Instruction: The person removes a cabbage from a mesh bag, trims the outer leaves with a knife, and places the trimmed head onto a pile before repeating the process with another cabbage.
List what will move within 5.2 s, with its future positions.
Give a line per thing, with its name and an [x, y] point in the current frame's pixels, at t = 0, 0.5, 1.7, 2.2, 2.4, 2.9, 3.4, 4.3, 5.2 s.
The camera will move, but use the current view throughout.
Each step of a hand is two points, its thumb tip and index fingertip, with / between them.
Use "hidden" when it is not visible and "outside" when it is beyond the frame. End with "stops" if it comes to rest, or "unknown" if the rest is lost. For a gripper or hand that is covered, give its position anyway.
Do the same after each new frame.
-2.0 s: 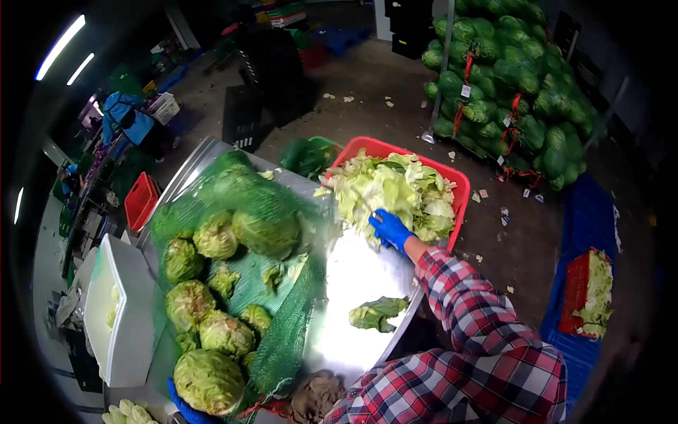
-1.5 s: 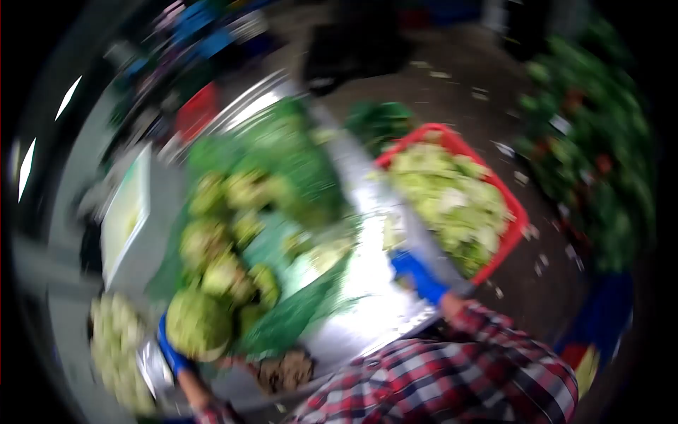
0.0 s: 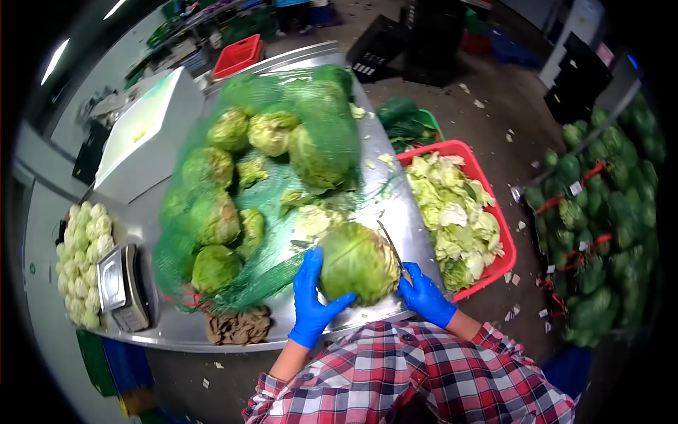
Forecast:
cabbage head: [358, 264] [343, 233] [369, 249] [379, 242] [390, 242] [385, 240] [346, 291] [390, 249] [393, 233]
small knife: [393, 251] [390, 250] [402, 228] [397, 251] [408, 247] [397, 254] hidden hidden [441, 180]
left hand: [349, 293]/[318, 251] [321, 231]/[307, 207] [346, 237]/[337, 221] [371, 243]/[354, 203] [385, 247]/[369, 204] [376, 245]/[363, 204] [332, 293]/[295, 263] [375, 259]/[349, 221] [383, 240]/[355, 207]
right hand: [397, 281]/[400, 268] [392, 262]/[395, 249] [415, 257]/[410, 254] [406, 267]/[406, 263] [406, 262]/[406, 252] [402, 269]/[396, 266] [386, 297]/[383, 259] [465, 207]/[464, 207] [436, 198]/[430, 203]

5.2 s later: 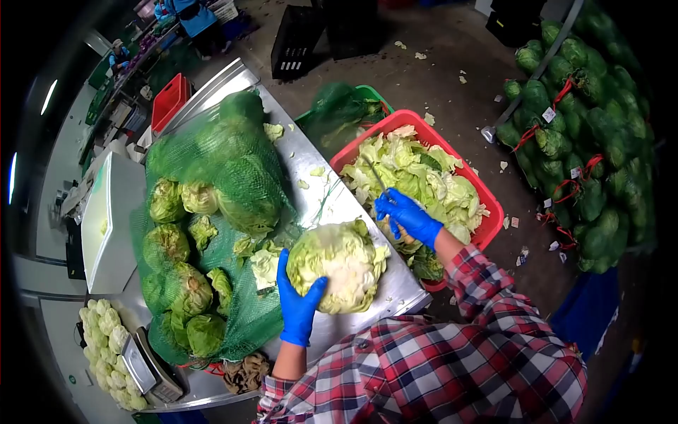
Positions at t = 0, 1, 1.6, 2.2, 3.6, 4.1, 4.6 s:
cabbage head: [335, 267] [348, 289] [355, 274] [342, 283] [330, 272] [335, 248] [354, 274]
small knife: [378, 181] [364, 204] hidden hidden [349, 233] hidden hidden
left hand: [325, 280]/[288, 253] [342, 309]/[302, 269] [342, 288]/[308, 257] [337, 289]/[304, 260] [344, 300]/[289, 272] [346, 262]/[297, 239] [361, 288]/[321, 262]
right hand: [377, 205]/[374, 210] [374, 216]/[376, 203] [374, 236]/[383, 227] [365, 260]/[369, 230] [357, 254]/[353, 229] [346, 232]/[352, 206] [348, 223]/[352, 202]

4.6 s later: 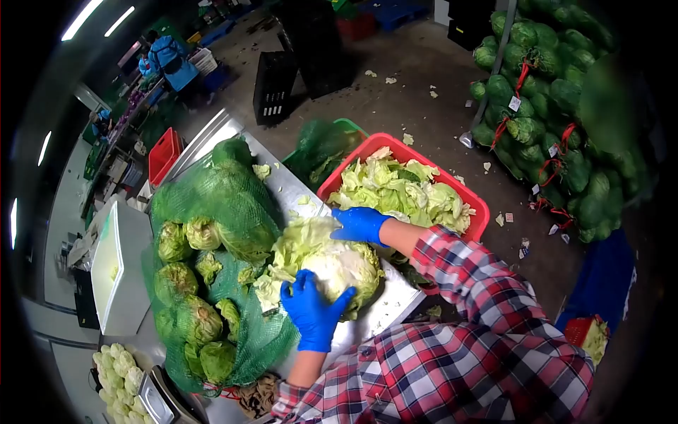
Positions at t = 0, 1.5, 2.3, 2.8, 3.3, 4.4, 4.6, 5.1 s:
cabbage head: [340, 276] [340, 285] [334, 305] [325, 280] [336, 263] [328, 281] [324, 276] [325, 266]
small knife: hidden [338, 261] [341, 256] [325, 221] [345, 251] [379, 202] [355, 260] [336, 230]
left hand: [349, 288]/[310, 269] [358, 294]/[310, 269] [346, 330]/[296, 309] [327, 310]/[290, 293] [358, 275]/[307, 250] [327, 293]/[301, 265] [311, 276]/[288, 263] [344, 288]/[295, 254]
right hand: [332, 236]/[334, 218] [355, 269]/[357, 253] [348, 269]/[359, 272] [331, 239]/[330, 236] [358, 259]/[358, 228] [376, 226]/[378, 212] [359, 274]/[360, 259] [344, 246]/[342, 230]

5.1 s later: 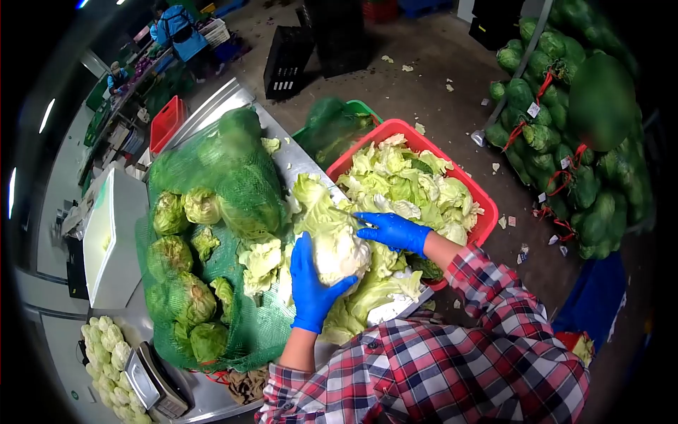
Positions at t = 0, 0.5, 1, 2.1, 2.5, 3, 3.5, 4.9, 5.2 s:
cabbage head: [337, 253] [346, 249] [339, 265] [323, 283] [329, 285] [340, 292] [323, 293] [275, 324] [326, 296]
small knife: [351, 216] [355, 217] [358, 217] hidden hidden hidden hidden hidden [333, 256]
bunch of loose cabbage leaves: [328, 214] [328, 214] [328, 214] [328, 214] [328, 214] [328, 214] [328, 214] [374, 183] [411, 201]
left hand: [354, 279]/[305, 238] [359, 266]/[314, 232] [358, 290]/[307, 259] [340, 297]/[283, 281] [353, 297]/[302, 281] [364, 314]/[315, 293] [353, 313]/[315, 267] [249, 336]/[261, 312] [288, 304]/[322, 293]
right hand: [359, 234]/[356, 216] [365, 235]/[368, 219] [354, 231]/[358, 223] [355, 245]/[359, 214] [329, 282]/[316, 255] [335, 254]/[330, 247] [343, 265]/[340, 252] [344, 236]/[336, 230] [347, 271]/[331, 252]

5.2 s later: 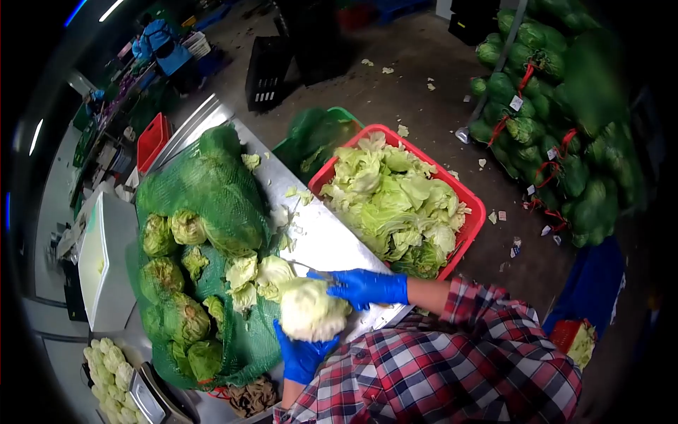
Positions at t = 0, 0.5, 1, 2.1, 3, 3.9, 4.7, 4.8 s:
cabbage head: [312, 310] [308, 288] [321, 276] [316, 286] [307, 293] [299, 315] [291, 326] [283, 330]
small knife: [315, 271] [300, 246] [327, 249] [336, 225] hidden [288, 261] hidden hidden
left hand: [276, 320]/[309, 307] [327, 306]/[272, 277] [332, 294]/[287, 266] [335, 307]/[279, 282] [329, 308]/[275, 288] [321, 327]/[264, 309] [305, 343]/[267, 322] [295, 348]/[252, 331]
right hand: [329, 286]/[312, 267] [312, 272]/[305, 249] [344, 263]/[338, 239] [341, 236]/[339, 239] [318, 275]/[316, 253] [288, 290]/[292, 279] [305, 286]/[305, 276] [305, 295]/[307, 279]

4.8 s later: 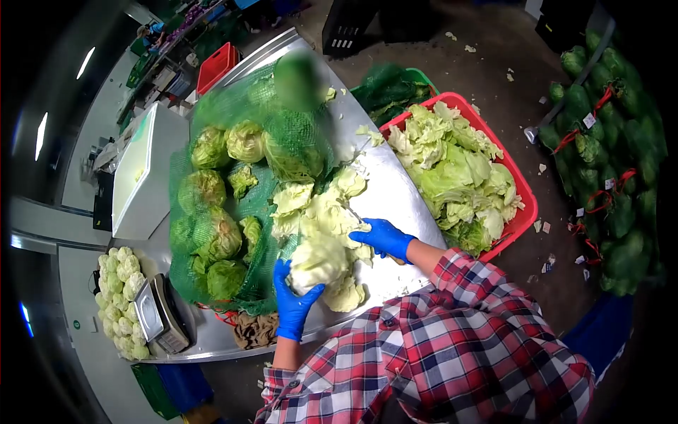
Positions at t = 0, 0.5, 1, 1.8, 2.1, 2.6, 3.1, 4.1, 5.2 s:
cabbage head: [319, 265] [322, 263] [315, 265] [349, 229] [359, 227] [346, 249] [341, 247] [351, 207] [359, 213]
small knife: hidden hidden hidden hidden [377, 181] hidden hidden [377, 191] [361, 198]
left hand: [325, 287]/[287, 258] [332, 280]/[291, 250] [272, 268]/[296, 249] [364, 256]/[310, 217] [371, 257]/[318, 218] [350, 261]/[312, 239] [338, 262]/[308, 241] [369, 225]/[318, 195] [362, 235]/[326, 191]
right hand: [353, 234]/[357, 220] [327, 245]/[327, 233] [375, 215]/[382, 199] [375, 231]/[374, 198] [386, 202]/[386, 193] [359, 227]/[371, 204] [361, 214]/[366, 201] [381, 218]/[381, 200] [381, 207]/[378, 183]

